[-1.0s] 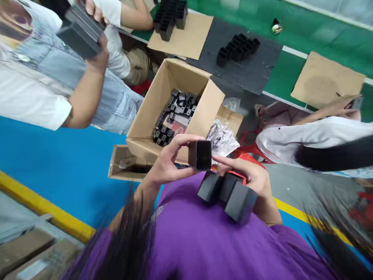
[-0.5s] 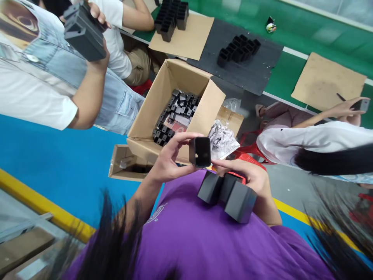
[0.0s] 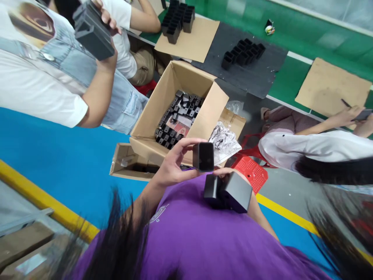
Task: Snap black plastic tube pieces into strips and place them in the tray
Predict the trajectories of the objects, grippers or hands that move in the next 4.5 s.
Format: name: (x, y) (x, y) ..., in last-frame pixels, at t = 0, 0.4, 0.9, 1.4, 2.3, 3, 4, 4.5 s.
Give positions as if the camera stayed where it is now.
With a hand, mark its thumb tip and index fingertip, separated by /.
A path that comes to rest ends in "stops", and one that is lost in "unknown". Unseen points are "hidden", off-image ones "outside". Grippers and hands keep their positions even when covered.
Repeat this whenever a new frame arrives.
black plastic tube piece: (203, 156) (202, 153) (190, 138) (167, 132) (155, 116) (171, 129) (169, 140) (167, 130)
pair of black plastic tube pieces: (228, 191) (216, 171) (219, 150) (211, 139) (194, 117) (188, 133) (180, 138) (180, 124)
black plastic tube piece: (223, 194) (223, 187) (228, 171) (219, 160) (200, 138) (207, 143) (199, 143) (195, 141)
left hand: (203, 173)/(200, 141) (202, 172)/(199, 138) (193, 152)/(186, 129) (168, 136)/(163, 127) (144, 111)/(168, 110) (175, 128)/(186, 134) (177, 154)/(189, 138) (181, 143)/(179, 119)
right hand: (225, 180)/(213, 174) (219, 167)/(210, 162) (222, 148)/(218, 149) unknown

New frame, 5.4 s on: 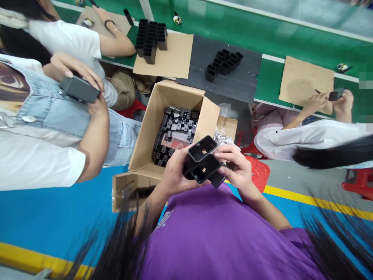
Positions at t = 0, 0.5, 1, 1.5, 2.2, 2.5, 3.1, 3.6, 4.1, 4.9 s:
black plastic tube piece: (188, 166) (191, 165) (193, 163) (193, 161) (193, 161) (193, 161) (189, 155) (179, 154) (193, 166) (182, 161)
pair of black plastic tube pieces: (204, 159) (210, 158) (211, 152) (211, 150) (210, 149) (211, 149) (200, 142) (188, 144) (192, 146) (180, 142)
black plastic tube piece: (218, 178) (218, 180) (220, 177) (221, 175) (222, 177) (222, 177) (226, 167) (220, 147) (216, 142) (240, 142)
left hand: (207, 181)/(196, 148) (215, 175)/(204, 142) (216, 171)/(201, 142) (217, 172)/(198, 144) (217, 170)/(198, 149) (216, 170)/(198, 148) (208, 159)/(193, 141) (194, 155)/(184, 140) (188, 154)/(195, 146) (180, 153)/(188, 135)
right hand: (217, 169)/(211, 157) (225, 171)/(213, 146) (226, 165)/(213, 143) (227, 162)/(214, 143) (230, 162)/(225, 143) (229, 162)/(224, 143) (233, 138)/(225, 132) (231, 134)/(220, 131) (218, 140)/(217, 129) (249, 143)/(222, 125)

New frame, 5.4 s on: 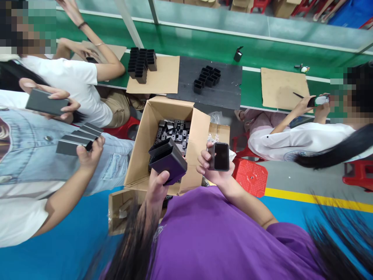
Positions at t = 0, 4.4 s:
black plastic tube piece: (170, 178) (155, 165)
left hand: (167, 171)/(173, 156) (150, 154)/(163, 157)
right hand: (223, 159)/(203, 141) (155, 89)/(162, 76)

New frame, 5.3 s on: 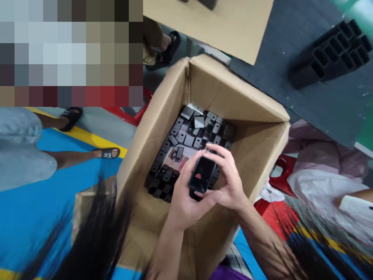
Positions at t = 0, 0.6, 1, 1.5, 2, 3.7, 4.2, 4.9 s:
black plastic tube piece: (202, 176) (292, 240) hidden hidden hidden hidden hidden hidden
left hand: (218, 195)/(200, 154) (295, 247)/(292, 211) unknown
right hand: (195, 193)/(203, 157) (279, 255)/(322, 223) unknown

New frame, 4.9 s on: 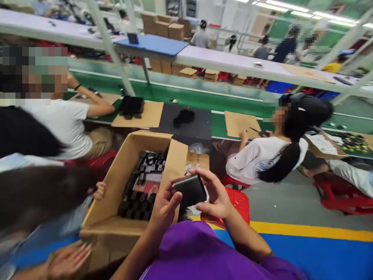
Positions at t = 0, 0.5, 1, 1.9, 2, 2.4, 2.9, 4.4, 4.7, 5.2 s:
black plastic tube piece: (189, 191) (173, 200) (170, 200) (169, 204) (169, 205) (172, 203) (175, 201) (189, 126) stops
left hand: (179, 196)/(187, 185) (157, 204)/(173, 189) (179, 226)/(163, 181) (188, 223)/(159, 184) (189, 225)/(158, 184) (193, 223)/(162, 182) (195, 220)/(164, 181) (166, 219)/(160, 212) (162, 214)/(160, 201) (168, 196)/(166, 194)
right hand: (195, 213)/(196, 173) (187, 224)/(180, 179) (187, 218)/(181, 182) (178, 222)/(170, 188) (176, 222)/(169, 190) (176, 221)/(173, 188) (180, 215)/(172, 189) (188, 132)/(187, 124) (173, 159)/(171, 156) (173, 159)/(171, 160)

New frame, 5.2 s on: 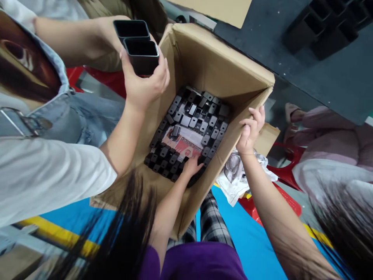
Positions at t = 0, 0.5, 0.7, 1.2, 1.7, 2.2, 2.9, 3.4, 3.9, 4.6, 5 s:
left hand: (203, 162)/(201, 157) (190, 155)/(189, 151) (204, 156)/(201, 147) (211, 152)/(202, 144) (213, 151)/(204, 141) (213, 151)/(205, 140) (211, 156)/(214, 148) (212, 155)/(212, 147) (211, 157)/(213, 149) (207, 165)/(204, 149) (206, 163)/(204, 147)
right hand: (249, 130)/(239, 126) (242, 129)/(237, 128) (239, 130)/(232, 127) (239, 130)/(235, 129) (240, 131)/(235, 129) (242, 132)/(236, 129) (241, 132)/(235, 129) (241, 131)/(235, 128) (240, 130)/(235, 129) (242, 130)/(236, 128) (243, 130)/(236, 127)

